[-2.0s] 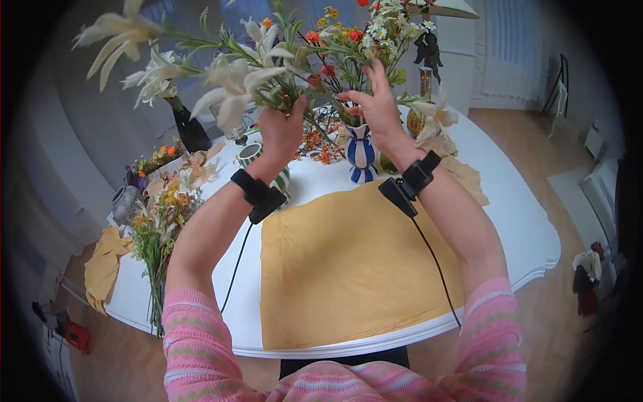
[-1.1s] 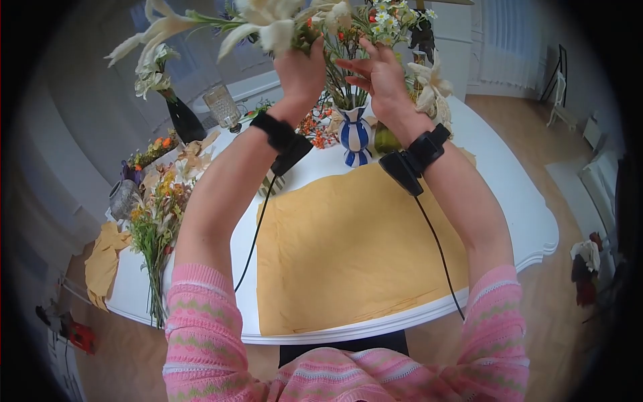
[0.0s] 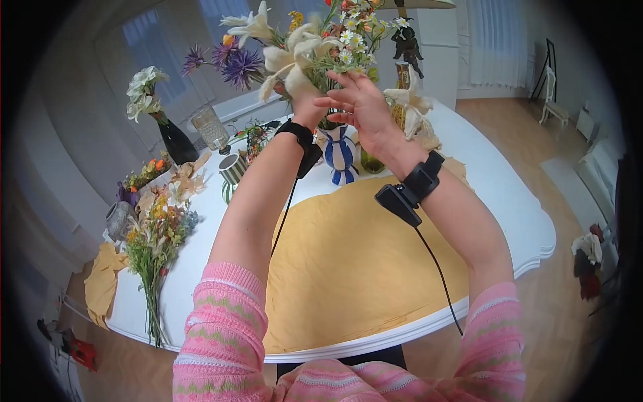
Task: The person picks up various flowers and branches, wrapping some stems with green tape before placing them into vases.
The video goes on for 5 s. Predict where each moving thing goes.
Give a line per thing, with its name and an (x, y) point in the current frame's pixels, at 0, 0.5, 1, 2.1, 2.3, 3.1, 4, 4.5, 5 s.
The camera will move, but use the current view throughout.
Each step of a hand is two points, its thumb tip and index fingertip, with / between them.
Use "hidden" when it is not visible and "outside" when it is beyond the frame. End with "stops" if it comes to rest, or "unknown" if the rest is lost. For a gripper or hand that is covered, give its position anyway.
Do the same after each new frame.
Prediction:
bunch of cream lilies and purple flowers: (279, 62) (280, 71) (280, 78) (278, 82) (278, 86) (261, 91) (297, 83) stops
mixed bouquet with daisies: (347, 48) (347, 48) (347, 48) (347, 48) (343, 61) (325, 63) (351, 58) stops
left hand: (329, 94)/(325, 91) (342, 100)/(342, 100) (339, 124)/(333, 125) (308, 115)/(302, 110) (305, 115)/(302, 109) (314, 119)/(318, 112) (321, 128)/(322, 116) (301, 146)/(297, 142) (269, 256)/(273, 242)
right hand: (333, 89)/(338, 71) (330, 104)/(333, 81) (333, 142)/(334, 98) (368, 96)/(376, 84) (360, 91)/(361, 82) (329, 101)/(323, 94) (365, 105)/(356, 101) (360, 166)/(358, 161) (278, 260)/(274, 256)

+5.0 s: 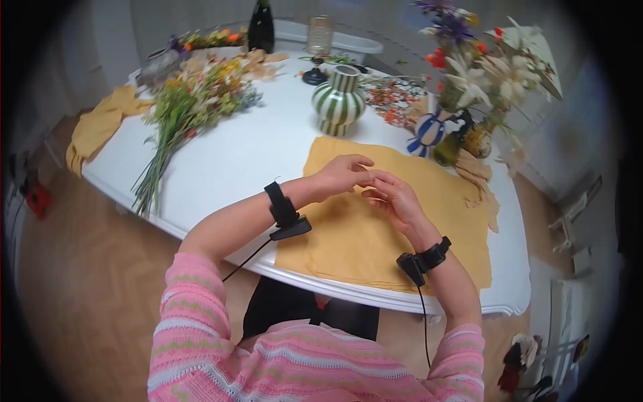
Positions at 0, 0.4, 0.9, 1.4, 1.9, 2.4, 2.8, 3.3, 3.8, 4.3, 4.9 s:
bundle of assorted flower stems: (186, 109) (186, 109) (186, 109) (186, 109) (186, 109) (186, 109) (186, 109) (186, 109) (186, 109) (186, 109) (175, 122)
left hand: (372, 172)/(368, 163) (313, 208)/(318, 200) (282, 191)/(287, 184) (284, 179)/(289, 178) (283, 176)/(288, 176) (281, 173)/(286, 174) (257, 143)/(262, 142) (224, 139)/(227, 137) (227, 140)/(231, 138) (224, 136)/(225, 131) (172, 171)/(156, 156)
right hand: (376, 181)/(368, 176) (333, 195)/(330, 188) (299, 189)/(298, 181) (304, 186)/(302, 176) (305, 187)/(302, 176) (305, 187)/(301, 178) (302, 192)/(296, 183) stops

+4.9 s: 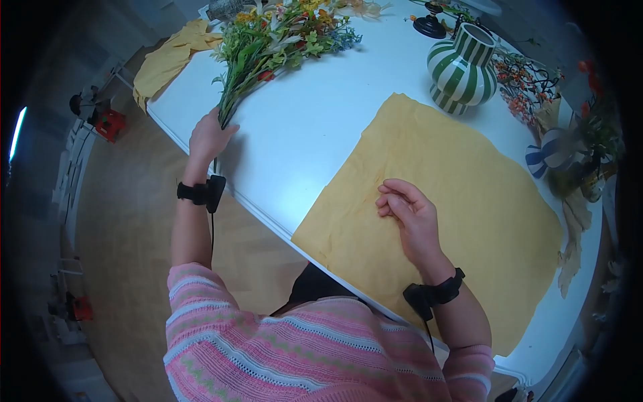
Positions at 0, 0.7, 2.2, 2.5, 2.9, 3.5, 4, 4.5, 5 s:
bundle of assorted flower stems: (251, 58) (257, 74) stops
leafy stem with pale white blossoms: hidden hidden (295, 77) (265, 69) (314, 77) (406, 66) (404, 58) stops
thick flower stem with broad green leaves: hidden (290, 62) (321, 79) stops
left hand: (233, 126)/(215, 107) (279, 131)/(268, 106) (294, 125)/(296, 130) (267, 111)/(278, 114) (317, 123)/(330, 121) (405, 143)/(412, 145) (408, 153)/(420, 149) (409, 155)/(419, 155) (410, 159)/(419, 159)
right hand: (392, 197)/(386, 183) (389, 199)/(382, 187) (388, 204)/(379, 194) (388, 206)/(378, 196) (389, 205)/(378, 196) (399, 199)/(390, 201) (410, 196)/(393, 204) (412, 197)/(393, 203) (417, 194)/(396, 197)

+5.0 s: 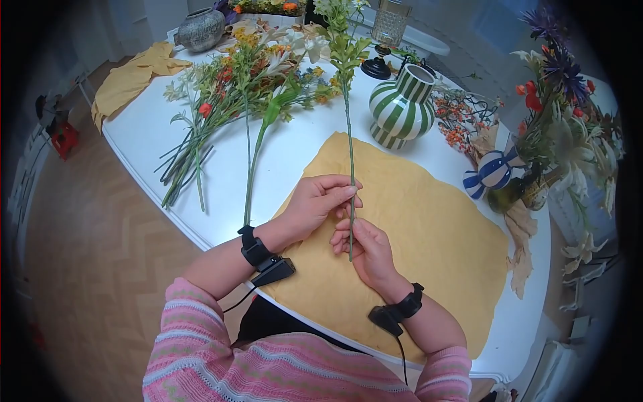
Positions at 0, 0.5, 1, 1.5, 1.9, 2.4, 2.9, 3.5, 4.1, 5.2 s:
leafy stem with pale white blossoms: (347, 100) (353, 101) (369, 93) outside outside (435, 35) (424, 36) (422, 55) stops
branching stem with yellow blossoms: (247, 104) (247, 104) (247, 104) (247, 104) (247, 104) (247, 104) (247, 104) (247, 104) (247, 104) (323, 125)
left hand: (350, 189)/(359, 188) (355, 196)/(362, 197) (356, 200)/(365, 195) (356, 205)/(363, 203) (357, 206)/(363, 209) (358, 209)/(364, 210) (357, 209)/(363, 210) (360, 213)/(365, 215) (362, 235)/(366, 236) (350, 191)/(360, 195)
right hand: (357, 221)/(338, 225) (377, 198)/(366, 194) (362, 121)/(357, 126) outside outside/(438, 3) (423, 64)/(427, 66) (427, 70)/(428, 67) (329, 125)/(324, 106) (252, 189)/(236, 173) (367, 206)/(358, 195)

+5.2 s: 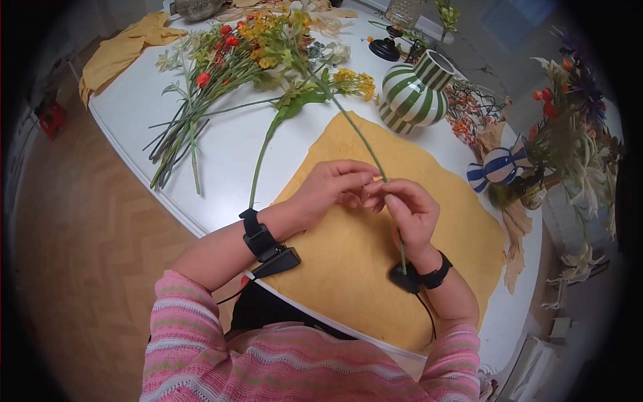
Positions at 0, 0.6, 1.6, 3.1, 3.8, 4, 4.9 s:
branching stem with yellow blossoms: (337, 103) (337, 117) (369, 120) (371, 121) (372, 120) (372, 122) (375, 129)
left hand: (367, 178)/(376, 183) (360, 157)/(368, 160) (372, 178)/(374, 183) (373, 179)/(371, 184) (372, 178)/(372, 184) (372, 178)/(371, 184) (374, 183)/(372, 187)
right hand: (388, 198)/(380, 185) (366, 210)/(357, 192) (364, 213)/(357, 228) (362, 215)/(354, 228) (363, 216)/(353, 229) (363, 215)/(353, 229) (366, 213)/(362, 226)

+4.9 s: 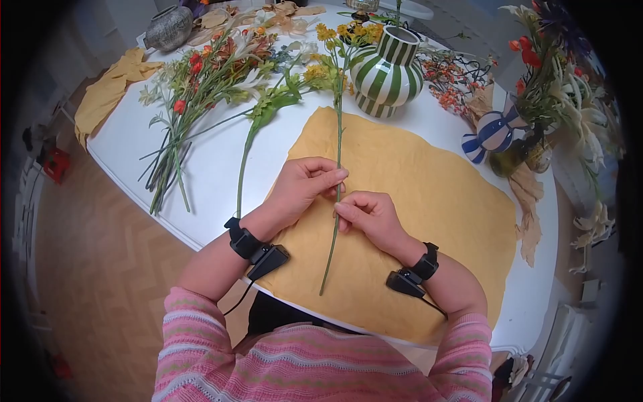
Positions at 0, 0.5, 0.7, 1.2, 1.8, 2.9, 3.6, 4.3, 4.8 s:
branching stem with yellow blossoms: (339, 119) (338, 125) (341, 121) (337, 111) outside outside outside outside outside
left hand: (342, 173)/(343, 178) (345, 181)/(344, 182) (349, 187)/(348, 188) (348, 190)/(346, 189) unknown
right hand: (339, 206)/(339, 219) (356, 185)/(348, 195) (358, 177)/(349, 184) (340, 142)/(339, 146) unknown

